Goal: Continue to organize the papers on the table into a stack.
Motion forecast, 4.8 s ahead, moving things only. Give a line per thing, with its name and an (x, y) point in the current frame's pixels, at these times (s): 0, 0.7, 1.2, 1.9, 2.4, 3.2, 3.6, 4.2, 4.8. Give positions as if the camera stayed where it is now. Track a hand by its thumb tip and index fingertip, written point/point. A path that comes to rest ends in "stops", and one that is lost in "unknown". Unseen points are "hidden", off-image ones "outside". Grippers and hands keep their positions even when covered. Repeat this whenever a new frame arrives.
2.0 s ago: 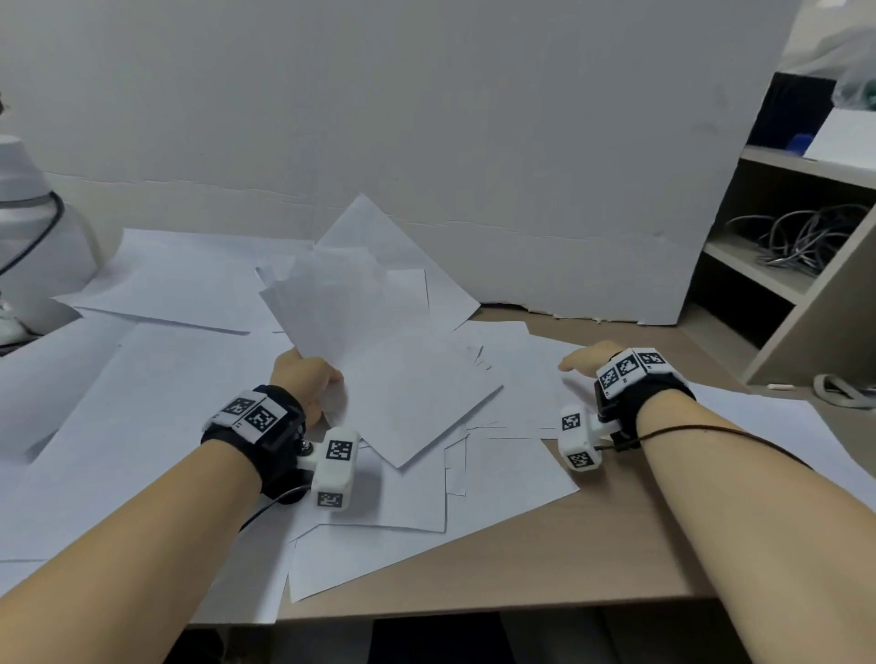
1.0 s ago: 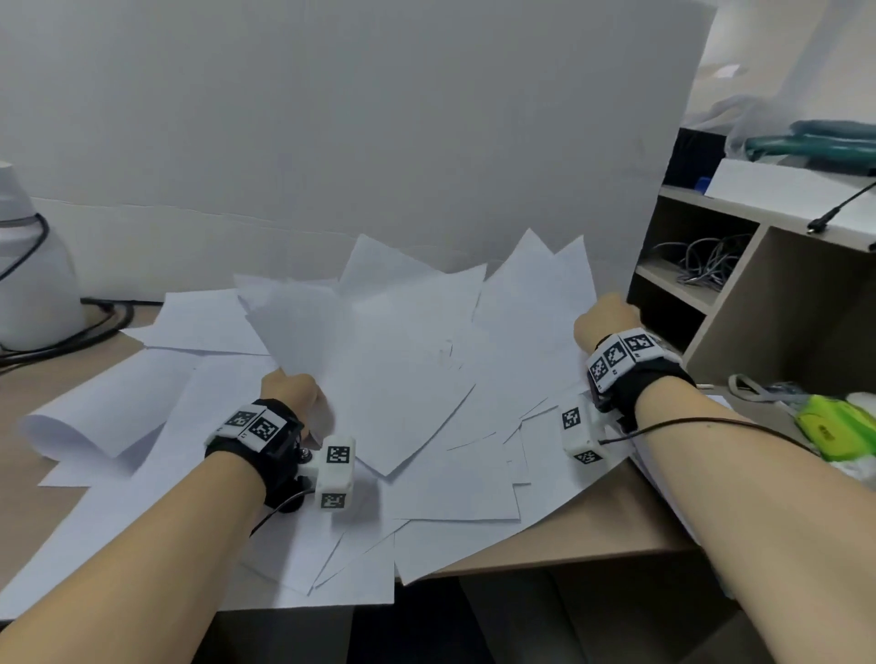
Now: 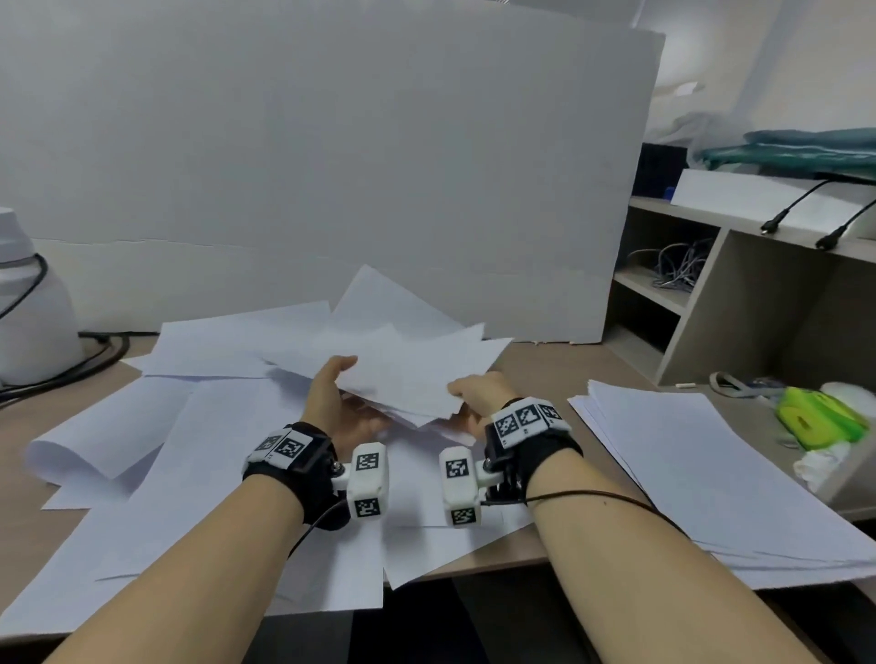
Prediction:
stack of white paper sheets: (394, 372) (324, 371) (326, 394) (327, 395) (344, 403) (398, 346) (363, 391) (359, 385) (353, 384)
left hand: (366, 364)/(382, 378) (275, 405)/(278, 397) (274, 427)/(279, 415) (277, 429)/(280, 415) (278, 434)/(280, 421) (329, 402)/(338, 398) (295, 387)/(318, 395) (310, 418)/(313, 404) (325, 414)/(322, 415)
right hand: (446, 394)/(450, 387) (472, 446)/(521, 427) (479, 418)/(496, 421) (499, 389)/(500, 387) (582, 273)/(580, 278) (512, 333)/(509, 339) (444, 388)/(439, 396) (451, 398)/(458, 398) (388, 409)/(397, 436)

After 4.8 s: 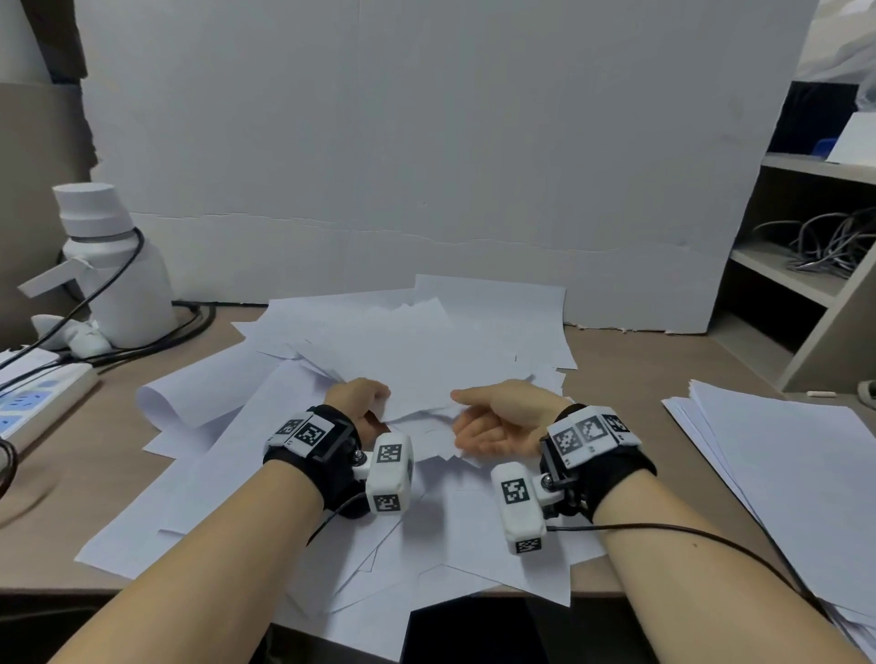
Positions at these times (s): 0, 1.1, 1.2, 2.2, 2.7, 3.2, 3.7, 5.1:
stack of white paper sheets: (418, 367) (386, 376) (389, 361) (377, 366) (376, 320) (416, 286) (437, 207) (439, 237)
left hand: (388, 397)/(385, 397) (315, 372)/(321, 376) (318, 372)/(326, 380) (324, 348)/(333, 363) (341, 349)/(341, 335) (374, 283)/(370, 268) (388, 202)/(376, 173) (386, 210)/(379, 180)
right hand: (453, 400)/(462, 430) (474, 315)/(481, 334) (475, 303)/(481, 323) (468, 369)/(471, 372) (442, 313)/(470, 319) (452, 280)/(451, 258) (483, 227)/(496, 224) (476, 229)/(514, 197)

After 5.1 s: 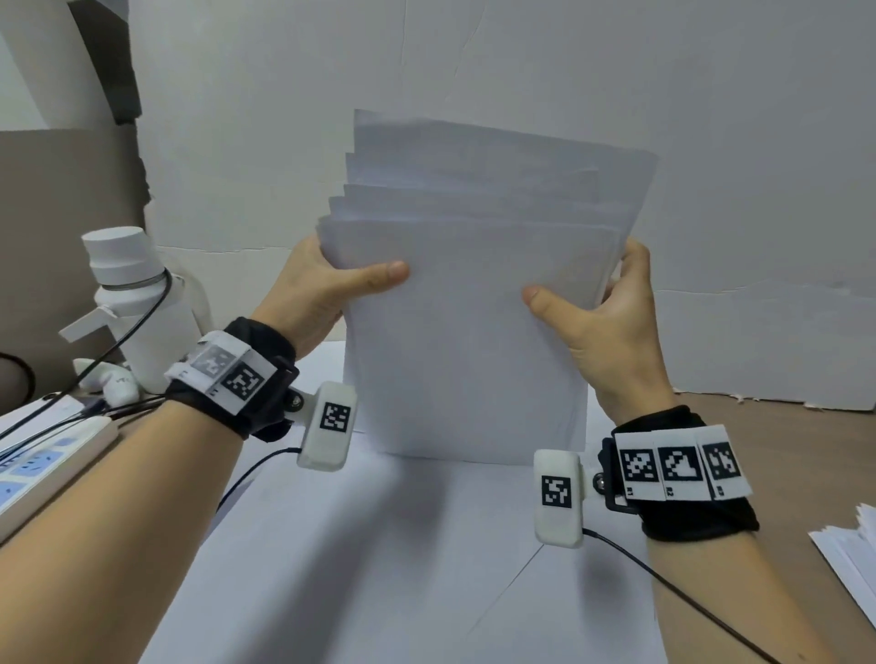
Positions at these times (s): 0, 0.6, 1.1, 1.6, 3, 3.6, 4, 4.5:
stack of white paper sheets: (476, 301) (445, 269) (393, 215) (449, 294) (433, 374) (435, 342) (462, 353) (458, 535)
left hand: (405, 269)/(401, 226) (386, 252)/(372, 204) (313, 228)/(304, 233) (288, 316)/(308, 317) (350, 356)/(303, 294) (330, 313)/(315, 287) (350, 308)/(304, 260) (342, 439)/(253, 319)
right hand: (528, 292)/(587, 245) (520, 309)/(554, 272) (528, 311)/(562, 279) (549, 322)/(555, 311) (539, 317)/(619, 211) (543, 333)/(566, 286) (590, 340)/(596, 328) (664, 486)/(712, 334)

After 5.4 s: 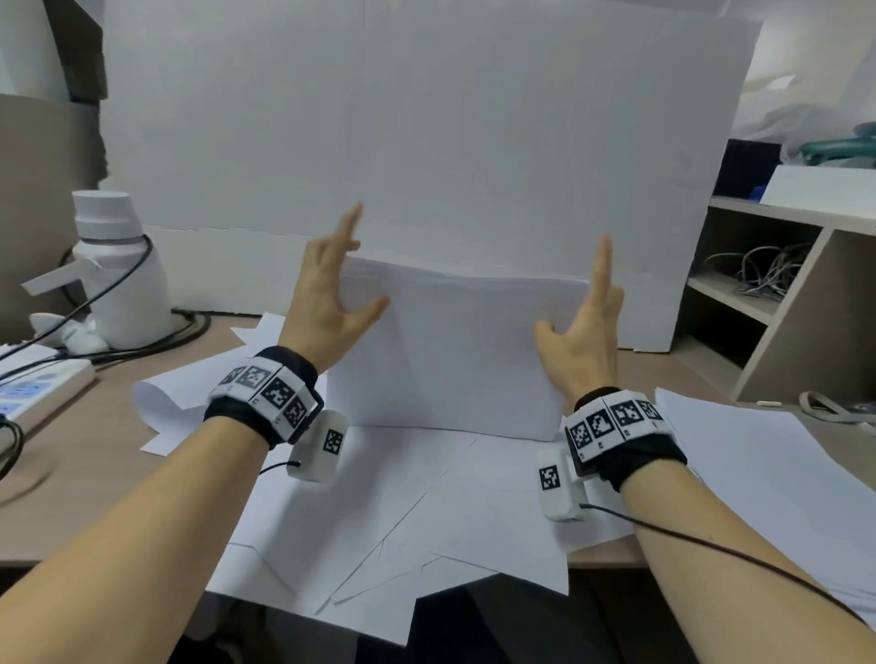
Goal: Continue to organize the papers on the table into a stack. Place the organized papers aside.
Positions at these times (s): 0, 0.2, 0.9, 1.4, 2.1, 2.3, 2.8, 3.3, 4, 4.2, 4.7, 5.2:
stack of white paper sheets: (454, 352) (459, 347) (457, 341) (459, 334) (461, 298) (478, 242) (505, 226) (457, 297) (649, 224) (824, 309) outside outside
left hand: (383, 297)/(355, 212) (377, 298)/(381, 263) (383, 309)/(343, 271) (367, 296)/(357, 248) (376, 311)/(379, 289) (395, 244)/(398, 230) (417, 239)/(371, 225) (403, 336)/(387, 314) (508, 303)/(495, 288) (592, 342)/(585, 332) (731, 448)/(732, 442) (693, 406)/(666, 416)
right hand: (556, 324)/(603, 242) (554, 321)/(557, 271) (542, 319)/(596, 269) (544, 311)/(578, 262) (528, 335)/(532, 319) (520, 299)/(574, 239) (514, 286)/(513, 274) (486, 353)/(491, 336) (633, 334)/(636, 339) (735, 366)/(744, 364) outside outside

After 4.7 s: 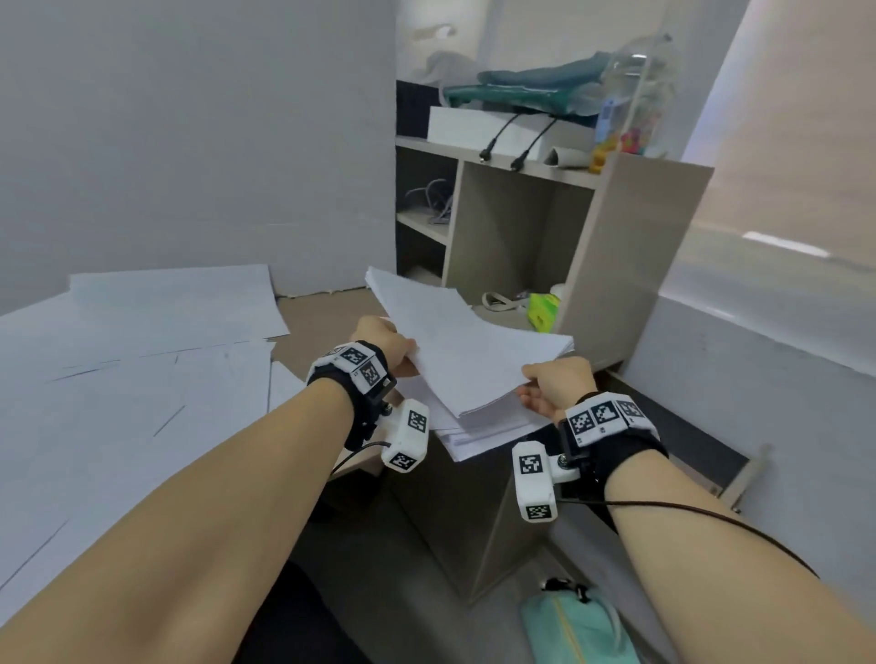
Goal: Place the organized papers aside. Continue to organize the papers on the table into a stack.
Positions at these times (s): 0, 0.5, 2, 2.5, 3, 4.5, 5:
stack of white paper sheets: (465, 345) (445, 369) (402, 339) stops
fanned bunch of white paper sheets: hidden hidden (190, 424) (269, 329) (233, 105) (124, 353) (104, 314)
left hand: (409, 351)/(411, 346) (373, 325)/(358, 340) (55, 447)/outside (11, 458)/outside (107, 308)/(100, 336) (38, 396)/(30, 388) (59, 368)/(55, 356)
right hand: (526, 376)/(526, 373) (524, 337)/(534, 333) (271, 355)/(282, 350) (332, 243)/(341, 242) (325, 86)/(300, 102) (266, 364)/(266, 366) (336, 354)/(352, 350)

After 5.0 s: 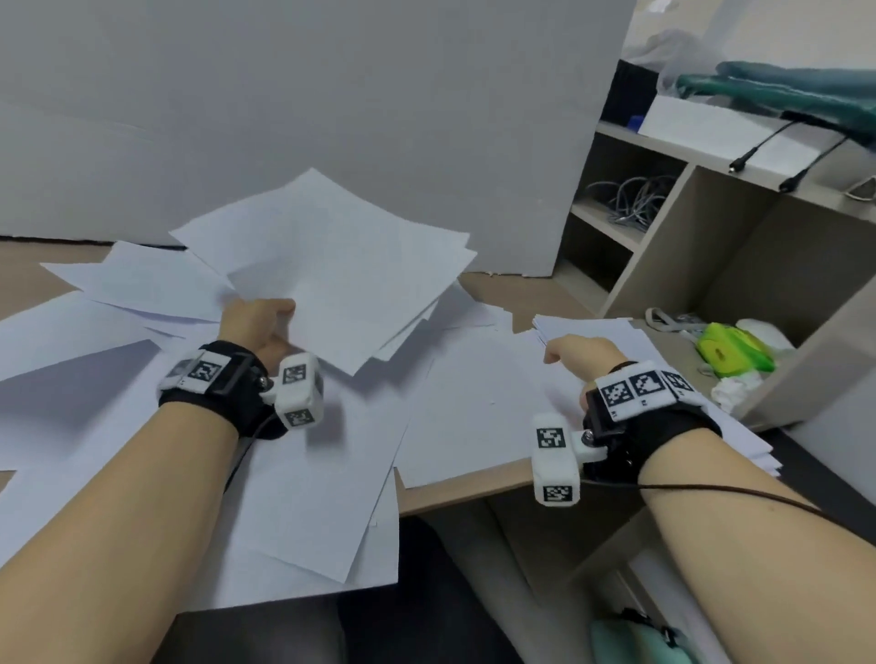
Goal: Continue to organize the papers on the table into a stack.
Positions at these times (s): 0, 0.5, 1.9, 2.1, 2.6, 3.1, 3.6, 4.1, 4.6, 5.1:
fanned bunch of white paper sheets: (335, 267) (341, 269) (343, 282) (338, 281) (351, 300) (394, 240) (364, 312) (327, 263) (287, 234) (298, 247)
left hand: (297, 310)/(289, 297) (305, 317)/(298, 296) (302, 321)/(293, 305) (302, 322)/(293, 308) (296, 337)/(299, 310) (293, 319)/(305, 308) (314, 313)/(323, 316) (271, 303)/(268, 277) (255, 289)/(247, 264) (263, 297)/(253, 279)
right hand: (553, 359)/(558, 354) (548, 373)/(552, 372) (459, 364)/(468, 358) (479, 345)/(494, 341) (589, 170)/(564, 191) (511, 204)/(501, 210) (431, 292)/(429, 290) (466, 300)/(488, 316) (418, 323)/(448, 325) (425, 342)/(447, 337)

